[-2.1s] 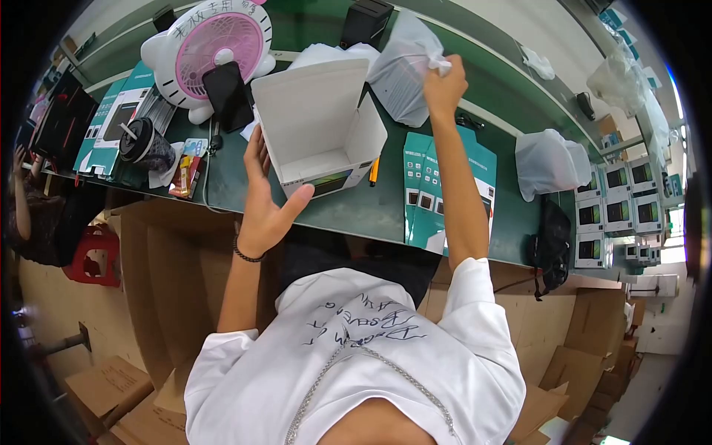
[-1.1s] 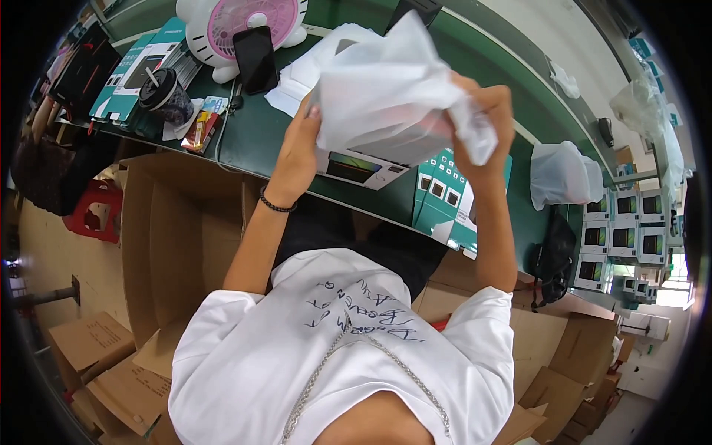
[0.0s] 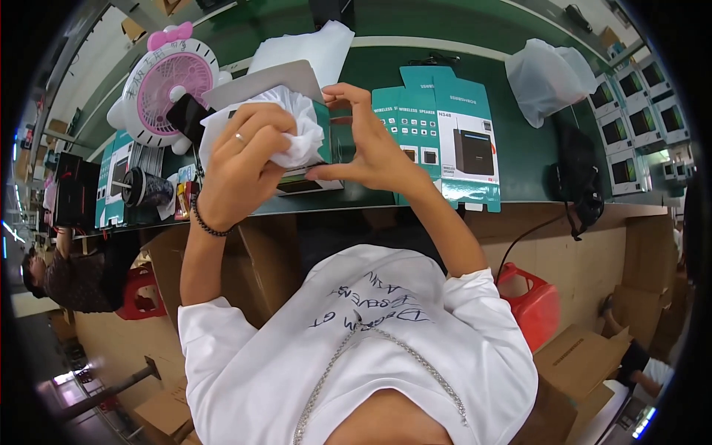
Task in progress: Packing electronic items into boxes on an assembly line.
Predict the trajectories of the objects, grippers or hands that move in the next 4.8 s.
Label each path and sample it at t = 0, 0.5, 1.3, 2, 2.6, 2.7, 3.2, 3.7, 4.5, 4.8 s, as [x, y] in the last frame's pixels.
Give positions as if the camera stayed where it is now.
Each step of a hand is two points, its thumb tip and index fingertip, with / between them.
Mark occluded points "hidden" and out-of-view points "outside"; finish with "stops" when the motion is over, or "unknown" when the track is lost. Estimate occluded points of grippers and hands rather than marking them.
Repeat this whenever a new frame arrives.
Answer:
speaker wrapped in white bag: [284, 131] [273, 132] [285, 138] [289, 151] [303, 156] [303, 153] [298, 161] [308, 154] stops
coiled black cable: [434, 60] [434, 60] [434, 60] [434, 60] [434, 60] [434, 60] [457, 62] [465, 65] [247, 175] hidden
left hand: [279, 152]/[280, 148] [270, 144]/[248, 150] [278, 158]/[266, 154] [307, 177]/[304, 170] [291, 174]/[287, 155] [298, 171]/[301, 145] [330, 198]/[301, 158] [353, 181]/[324, 153] [356, 174]/[331, 155] [360, 176]/[337, 158]
right hand: [312, 178]/[329, 87] [307, 185]/[301, 113] [350, 146]/[348, 116] [362, 157]/[351, 99] [355, 143]/[343, 113] [345, 152]/[331, 124] [460, 64]/[459, 55] [466, 66]/[475, 62] [250, 168]/[235, 171] [273, 166]/[265, 163]

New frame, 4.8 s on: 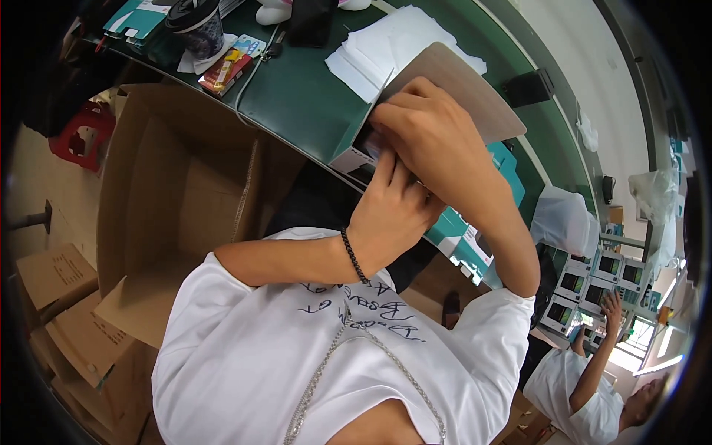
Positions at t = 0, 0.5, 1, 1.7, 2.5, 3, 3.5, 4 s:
teal and white speaker box: [389, 145] [422, 154] [417, 157] [396, 150] [395, 153] [395, 154] [396, 155] [572, 215]
speaker wrapped in white bag: [410, 141] [425, 149] [419, 151] [389, 137] hidden hidden hidden hidden
left hand: [435, 201]/[434, 174] [395, 160]/[420, 151] [397, 171]/[404, 160] [352, 82]/[368, 26] [355, 153]/[397, 142] [354, 152]/[401, 147] [337, 157]/[388, 146] [413, 149]/[437, 96]
right hand: [388, 133]/[384, 123] [496, 176]/[512, 149] [465, 184]/[481, 157] [424, 167]/[474, 131] [413, 186]/[415, 161] [404, 191]/[414, 165] [393, 198]/[405, 171] [552, 243]/[590, 249]

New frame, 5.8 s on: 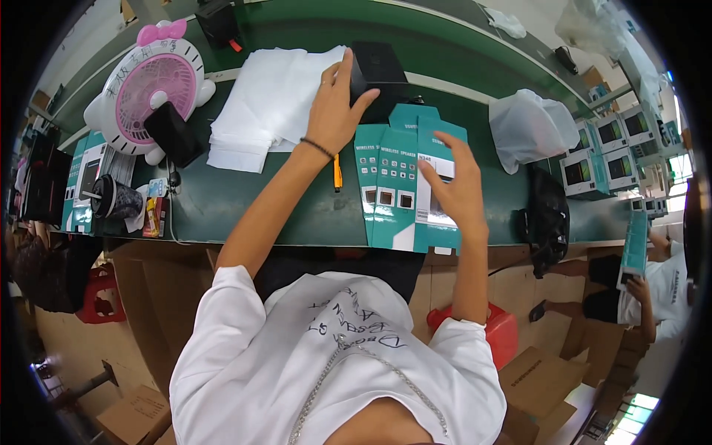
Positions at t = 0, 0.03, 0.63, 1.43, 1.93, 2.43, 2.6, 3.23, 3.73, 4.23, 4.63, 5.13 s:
white plastic bag: [270, 102] [270, 102] [291, 92] [377, 178] [376, 204] [452, 203] [459, 176] [413, 74] [404, 74] [398, 80] [394, 86] [383, 81]
left hand: [373, 92]/[344, 59] [365, 96]/[338, 64] [279, 100]/[277, 93] [349, 210]/[327, 153] [304, 154]/[322, 152] [367, 195]/[367, 166] [407, 215]/[408, 164] [345, 75]/[344, 78] [341, 81]/[352, 83] [334, 83]/[346, 84] [348, 94]/[347, 92] [373, 128]/[357, 60]
right hand: [426, 168]/[441, 141] [432, 169]/[448, 142] [436, 204]/[462, 180] [361, 169]/[384, 117] [428, 199]/[426, 187] [463, 131]/[452, 144] [460, 98]/[448, 120] [414, 71]/[414, 62] [413, 88]/[418, 70] [417, 84]/[416, 74] [405, 96]/[407, 84] [384, 132]/[379, 84]

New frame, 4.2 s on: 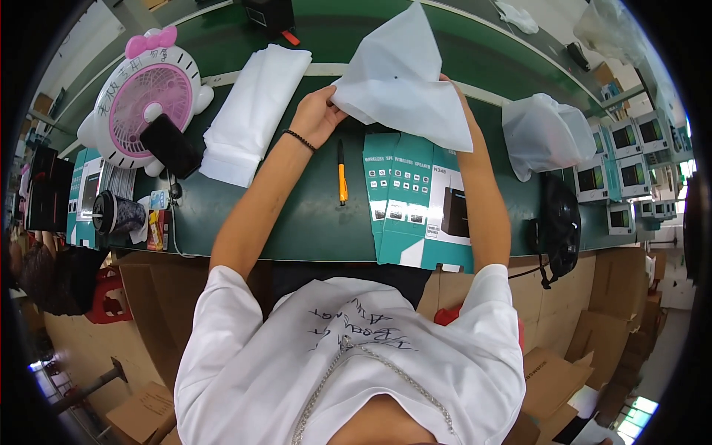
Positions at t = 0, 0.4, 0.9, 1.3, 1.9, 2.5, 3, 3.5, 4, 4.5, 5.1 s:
black speaker with orange strap: hidden hidden hidden [364, 80] [341, 57] [358, 72] stops
white plastic bag: [403, 83] [399, 89] [386, 86] [334, 53] [341, 79] [365, 78] stops
teal and white speaker box: [429, 202] [429, 202] [429, 202] [429, 202] [429, 202] [429, 202] [443, 197] [537, 221] [472, 237] [444, 248] [420, 221]
left hand: [336, 86]/[348, 85] [350, 96]/[349, 93] [378, 133]/[359, 61] [354, 46]/[369, 61] [300, 64]/[293, 56] [300, 31]/[306, 16] [413, 205]/[393, 159] [424, 154]/outside [380, 238]/[374, 139] [360, 224]/[337, 93] [357, 218]/[366, 180]
right hand: [423, 85]/[423, 73] [412, 97]/[413, 84] [389, 136]/[384, 84] [384, 62]/[382, 70] [386, 49]/[392, 52] [433, 27]/[438, 7] [458, 206]/[489, 188] [517, 179]/[594, 172] [522, 192]/[541, 150] [449, 246]/[525, 173] [454, 241]/[498, 210]

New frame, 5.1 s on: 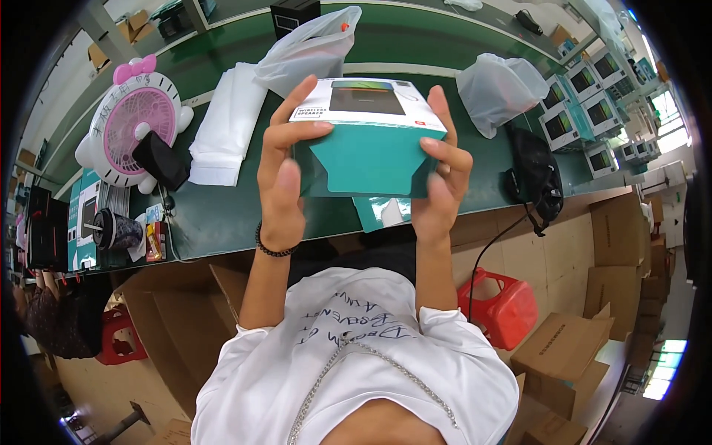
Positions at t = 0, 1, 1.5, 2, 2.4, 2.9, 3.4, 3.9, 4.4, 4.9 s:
black speaker with orange strap: [306, 61] [303, 72] [302, 68] [295, 71] [340, 15] [251, 164] [258, 163] [264, 161] [265, 157] [255, 167]
white plastic bag: [306, 56] [298, 69] [294, 67] [287, 69] [349, 7] [244, 165] [248, 164] [261, 158] [267, 154] [254, 171]
teal and white speaker box: [367, 139] [247, 181] [252, 171] [237, 177] [251, 176] [265, 181] [269, 176] [265, 172] [271, 158] [273, 170]
coiled black cable: [378, 84] [378, 84] [378, 84] [378, 84] [378, 84] [378, 84] [378, 84] [381, 80] [364, 32] [231, 150]
left hand: [321, 161]/[321, 124] [249, 233]/[209, 192] [255, 221]/[193, 180] [221, 207]/[177, 180] [204, 181]/[193, 154] [187, 184]/[193, 149] [246, 182]/[225, 156] [225, 178]/[219, 170] [298, 178]/[271, 158] [327, 167]/[302, 142]
right hand: [415, 172]/[443, 130] [312, 70]/[329, 30] [294, 41]/[303, 31] [282, 64]/[285, 36] outside [277, 170]/[245, 133] [274, 160]/[259, 142] [369, 75]/[367, 63] [372, 40]/[370, 24] [228, 165]/[219, 155]

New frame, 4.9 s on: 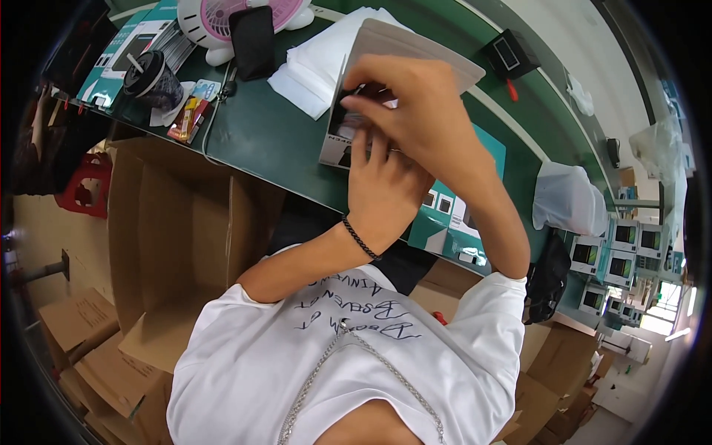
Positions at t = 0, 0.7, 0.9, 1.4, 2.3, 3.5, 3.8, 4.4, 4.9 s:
black speaker with orange strap: [362, 120] [390, 123] [400, 120] [388, 117] hidden hidden hidden hidden hidden
white plastic bag: [358, 122] [395, 124] [408, 119] [389, 111] hidden hidden hidden hidden hidden
teal and white speaker box: [373, 133] [392, 131] [386, 132] [379, 130] [376, 128] [639, 261] [617, 263] hidden hidden
black speaker with orange strap: [508, 53] [508, 53] [508, 53] [508, 53] [508, 53] [508, 53] [508, 53] [546, 93] [533, 114]
left hand: [427, 171]/[426, 135] [384, 143]/[404, 120] [377, 118]/[391, 108] [355, 106]/[358, 44] [339, 128]/[379, 121] [383, 141]/[394, 103] [411, 113]/[430, 83] [548, 95]/[544, 55] [519, 118]/[531, 70]
right hand: [354, 104]/[354, 87] [466, 107]/[472, 80] [426, 133]/[437, 101] [425, 127]/[452, 84] [408, 151]/[397, 128] [643, 282]/[656, 292] [620, 266]/[633, 272] [576, 251]/[599, 254] [476, 211]/[515, 198]

